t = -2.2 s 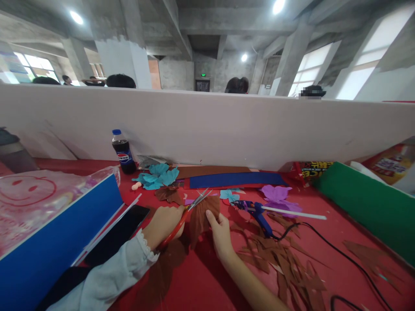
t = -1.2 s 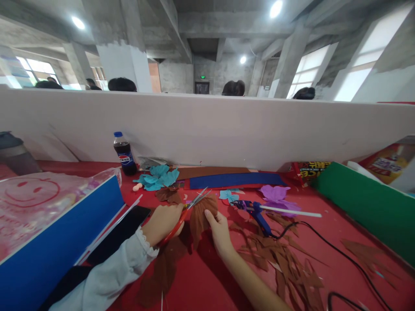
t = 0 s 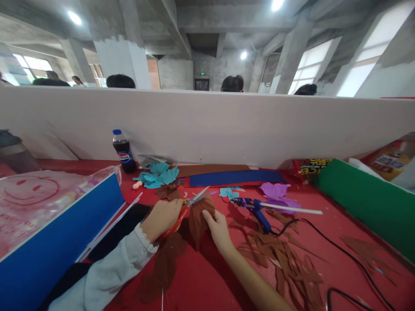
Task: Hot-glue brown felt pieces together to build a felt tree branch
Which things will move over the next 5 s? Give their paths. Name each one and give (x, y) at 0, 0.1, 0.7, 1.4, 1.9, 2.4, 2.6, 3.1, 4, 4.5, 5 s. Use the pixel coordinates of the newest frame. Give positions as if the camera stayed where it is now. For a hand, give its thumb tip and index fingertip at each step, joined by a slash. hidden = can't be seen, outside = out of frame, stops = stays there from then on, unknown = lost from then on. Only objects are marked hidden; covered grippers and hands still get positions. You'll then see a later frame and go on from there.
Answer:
scissors with yellow and red handles: (185, 206) (185, 206) (181, 207) (166, 217) stops
brown leaf-shaped felt piece: (199, 218) (199, 217) (199, 221) (199, 225) (201, 228) (205, 233) (207, 228) (208, 226) (205, 221) (206, 216) (205, 216)
left hand: (180, 211)/(180, 208) (179, 212)/(180, 208) (176, 213)/(176, 209) (176, 209)/(171, 210) (196, 209)/(191, 216) (198, 215)/(199, 214) (188, 198)/(190, 195) (201, 217)/(198, 224) (201, 221)/(200, 225) (203, 220)/(200, 223) (201, 220)/(199, 227)
right hand: (204, 211)/(201, 216) (203, 211)/(201, 216) (201, 211)/(198, 212) (200, 218)/(198, 221) (202, 227)/(201, 231) (206, 232)/(207, 237) (209, 228)/(212, 235) (208, 224)/(211, 233) (206, 232)/(205, 239) (204, 236)/(204, 246) (205, 238)/(203, 251)

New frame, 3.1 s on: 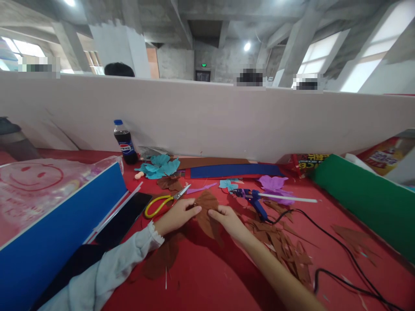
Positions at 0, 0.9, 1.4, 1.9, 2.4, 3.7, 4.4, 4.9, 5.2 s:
brown leaf-shaped felt piece: (207, 213) (205, 209) (206, 204) (205, 204) (204, 204) (206, 206) (207, 211) (208, 214) (207, 218)
right hand: (208, 211)/(210, 219) (206, 218)/(205, 225) (204, 222)/(204, 231) (205, 223)/(203, 235) (208, 220)/(205, 233) (210, 222)/(203, 221) (210, 216)/(204, 218) (210, 214)/(207, 219) (211, 211)/(206, 216)

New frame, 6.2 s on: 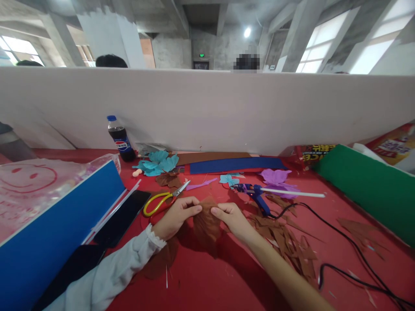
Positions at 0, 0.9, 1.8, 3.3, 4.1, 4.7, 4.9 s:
right hand: (211, 209)/(211, 220) (211, 209)/(214, 212) (211, 209)/(211, 212) (213, 205)/(213, 210) stops

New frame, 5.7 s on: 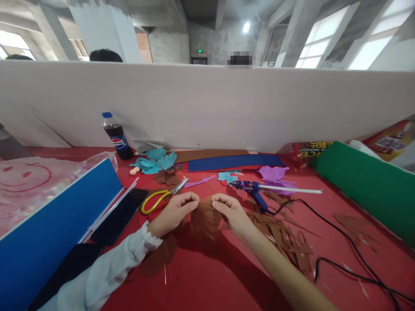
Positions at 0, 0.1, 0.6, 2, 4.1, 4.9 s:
brown leaf-shaped felt piece: (206, 219) (206, 219) (206, 217) (206, 217) (208, 205) (209, 210)
brown felt petal cluster: (167, 177) (167, 177) (167, 177) (167, 177) (173, 176) (184, 204)
left hand: (198, 204)/(198, 208) (199, 204)/(198, 208) (199, 204)/(199, 208) (201, 203)/(199, 209) (171, 177)/(172, 169) (174, 210)/(184, 210)

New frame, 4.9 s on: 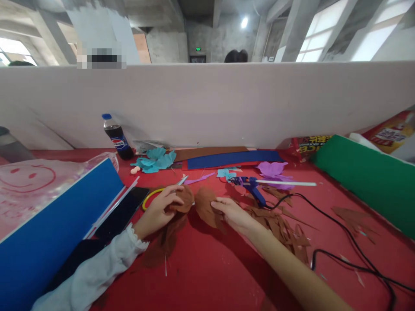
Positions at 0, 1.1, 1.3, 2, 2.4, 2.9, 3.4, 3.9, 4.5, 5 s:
brown leaf-shaped felt piece: (207, 206) (210, 205) (210, 204) (210, 204) (216, 202) (217, 202) (204, 213) (192, 203) (194, 206) (194, 210)
left hand: (173, 207)/(183, 206) (180, 213)/(188, 205) (181, 211)/(189, 204) (176, 204)/(187, 204) (176, 197)/(191, 198) (164, 192)/(170, 192) (195, 214)/(193, 217) (189, 208)/(189, 205) (194, 211)/(192, 212) (197, 215)/(199, 207)
right hand: (210, 204)/(213, 208) (216, 205)/(211, 203) (215, 205)/(211, 202) (216, 205)/(211, 202) (220, 202)/(215, 200) (221, 203)/(216, 198) (208, 218)/(205, 216) (207, 219)/(209, 222) (207, 216)/(208, 211) (205, 219)/(202, 211)

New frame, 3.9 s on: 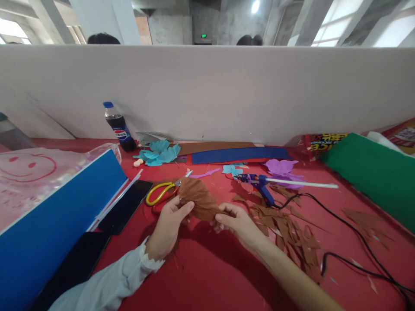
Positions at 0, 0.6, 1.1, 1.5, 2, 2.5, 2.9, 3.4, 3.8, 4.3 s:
brown leaf-shaped felt piece: (199, 200) (201, 203) (201, 206) (204, 211) (207, 218) (205, 217) (204, 216) (205, 214) stops
left hand: (196, 204)/(196, 201) (201, 208)/(199, 209) (204, 212)/(205, 204) (205, 212)/(207, 200) (206, 210)/(208, 202) (205, 208)/(205, 205) (204, 208)/(203, 210) (203, 209)/(203, 210) (208, 212)/(208, 208) (208, 212)/(209, 207)
right hand: (214, 217)/(216, 219) (214, 214)/(216, 209) (213, 216)/(209, 208) (212, 215)/(210, 202) (214, 208)/(220, 216) (212, 213)/(212, 213) (210, 215)/(206, 213) (210, 215)/(208, 216) (211, 216)/(211, 220) (214, 214)/(216, 219)

